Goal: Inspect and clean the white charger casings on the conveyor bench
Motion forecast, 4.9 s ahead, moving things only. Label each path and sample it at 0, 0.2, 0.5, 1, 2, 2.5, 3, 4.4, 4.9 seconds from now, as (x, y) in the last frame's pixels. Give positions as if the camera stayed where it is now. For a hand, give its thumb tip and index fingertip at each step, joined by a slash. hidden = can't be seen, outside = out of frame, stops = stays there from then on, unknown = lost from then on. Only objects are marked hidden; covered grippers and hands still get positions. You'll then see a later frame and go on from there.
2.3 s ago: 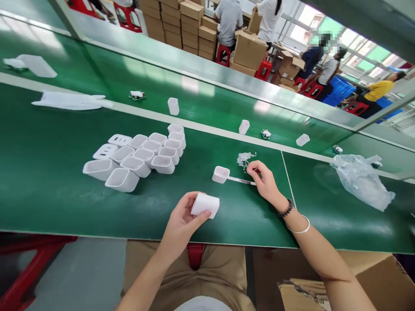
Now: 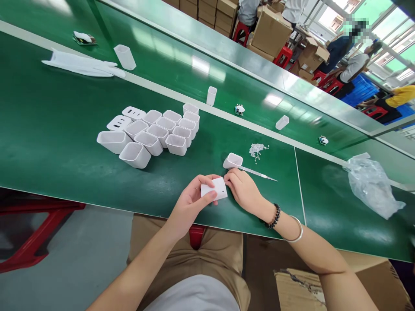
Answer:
white charger casing: (214, 189) (217, 189) (218, 190) (216, 191) (216, 190) (216, 192) (216, 192) (216, 197) (217, 198)
left hand: (217, 190)/(212, 190) (223, 196)/(217, 188) (225, 198)/(219, 190) (225, 198)/(220, 191) (225, 198)/(219, 192) (225, 200)/(219, 195) (225, 200)/(218, 197) (223, 202)/(212, 200) (222, 206)/(211, 204)
right hand: (228, 180)/(226, 185) (237, 182)/(233, 187) (236, 190)/(232, 193) (234, 191)/(230, 195) (236, 191)/(231, 185) (229, 194)/(234, 191) (228, 196)/(234, 193) (227, 204)/(231, 202) (228, 206)/(233, 207)

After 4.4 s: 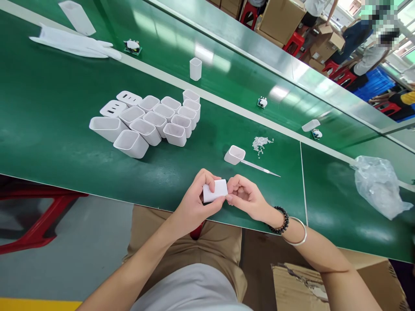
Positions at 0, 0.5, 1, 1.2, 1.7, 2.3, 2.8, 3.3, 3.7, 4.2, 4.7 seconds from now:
white charger casing: (215, 191) (216, 193) (216, 194) (216, 193) (215, 194) (218, 194) (229, 198) (348, 132) (336, 128) (329, 119) (329, 119)
white charger casing: (235, 155) (235, 155) (235, 155) (235, 155) (235, 155) (235, 155) (235, 155) (235, 155) (235, 155) (224, 160) (215, 168)
left hand: (222, 197)/(211, 194) (221, 200)/(210, 198) (221, 201)/(211, 199) (221, 201)/(211, 198) (220, 202)/(210, 200) (224, 197)/(206, 198) (224, 195)/(215, 186) (225, 191)/(223, 181) (237, 178)/(238, 153) (227, 168)/(223, 169) (220, 177)/(215, 161)
right hand: (227, 199)/(231, 196) (228, 201)/(232, 202) (229, 203)/(234, 211) (229, 203)/(234, 211) (227, 204)/(236, 211) (228, 198)/(233, 205) (225, 207)/(221, 188) (290, 142)/(298, 141) (303, 131)/(312, 131) (304, 142)/(314, 139) (262, 153)/(260, 154)

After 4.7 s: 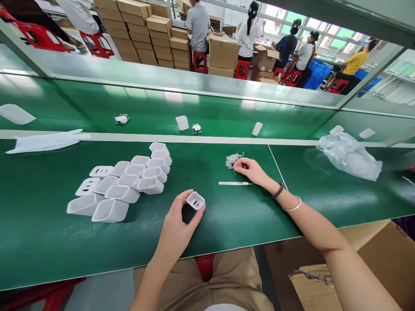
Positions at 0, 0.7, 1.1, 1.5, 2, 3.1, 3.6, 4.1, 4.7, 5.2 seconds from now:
white charger casing: (195, 201) (196, 203) (194, 202) (197, 208) (202, 208) (203, 208) (203, 213) (201, 215) (198, 219) (197, 222)
left hand: (201, 208)/(193, 194) (202, 209)/(196, 195) (200, 208)/(194, 195) (196, 211)/(190, 199) (206, 216)/(196, 207) (204, 218)/(195, 209) (206, 219)/(195, 213) (206, 222)/(191, 218) (208, 222)/(193, 220) (207, 231)/(191, 225)
right hand: (234, 169)/(234, 170) (234, 171)/(236, 174) (234, 169)/(235, 174) (220, 187)/(222, 192) (216, 203)/(215, 207) (214, 202)/(213, 202) (212, 210)/(214, 206) (210, 212)/(215, 205) (207, 224)/(214, 217) (206, 228)/(213, 222)

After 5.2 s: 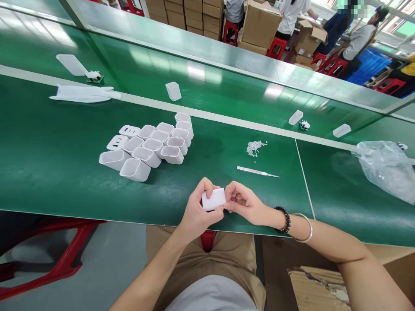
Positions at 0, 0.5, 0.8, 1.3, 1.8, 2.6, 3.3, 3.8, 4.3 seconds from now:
right hand: (225, 207)/(230, 202) (227, 205)/(233, 208) (227, 208)/(235, 211) (227, 210)/(236, 210) (225, 207)/(234, 213) (227, 210)/(235, 215) (227, 210)/(236, 212) stops

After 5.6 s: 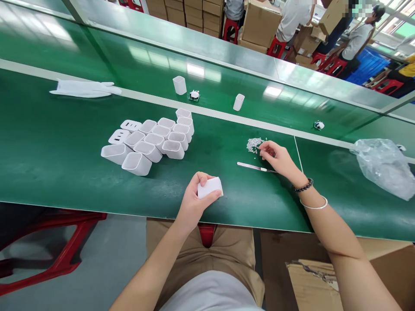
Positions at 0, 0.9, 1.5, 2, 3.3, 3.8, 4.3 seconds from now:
white charger casing: (210, 187) (213, 183) (251, 162) (316, 116) hidden hidden (291, 116)
white charger casing: (173, 149) (173, 149) (173, 149) (173, 149) (173, 149) (173, 149) (178, 161)
left hand: (219, 190)/(203, 188) (218, 188)/(207, 181) (230, 200)/(227, 176) (230, 200)/(237, 191) (233, 210)/(239, 197) (177, 173)/(179, 154) (177, 173)/(181, 162)
right hand: (260, 153)/(258, 153) (241, 175)/(237, 165) (244, 170)/(240, 163) (285, 133)/(292, 131) unknown

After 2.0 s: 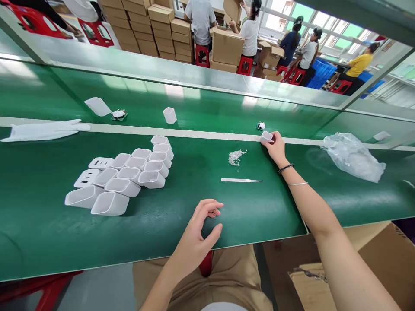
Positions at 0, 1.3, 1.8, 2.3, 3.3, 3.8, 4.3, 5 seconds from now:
white charger casing: (267, 137) hidden hidden (257, 130) (188, 116) stops
white charger casing: (152, 179) (152, 179) (152, 179) (158, 192) (166, 197) stops
left hand: (217, 222)/(223, 211) (222, 231)/(227, 216) (159, 204)/(158, 184) (157, 205)/(161, 193) (170, 203)/(164, 200) stops

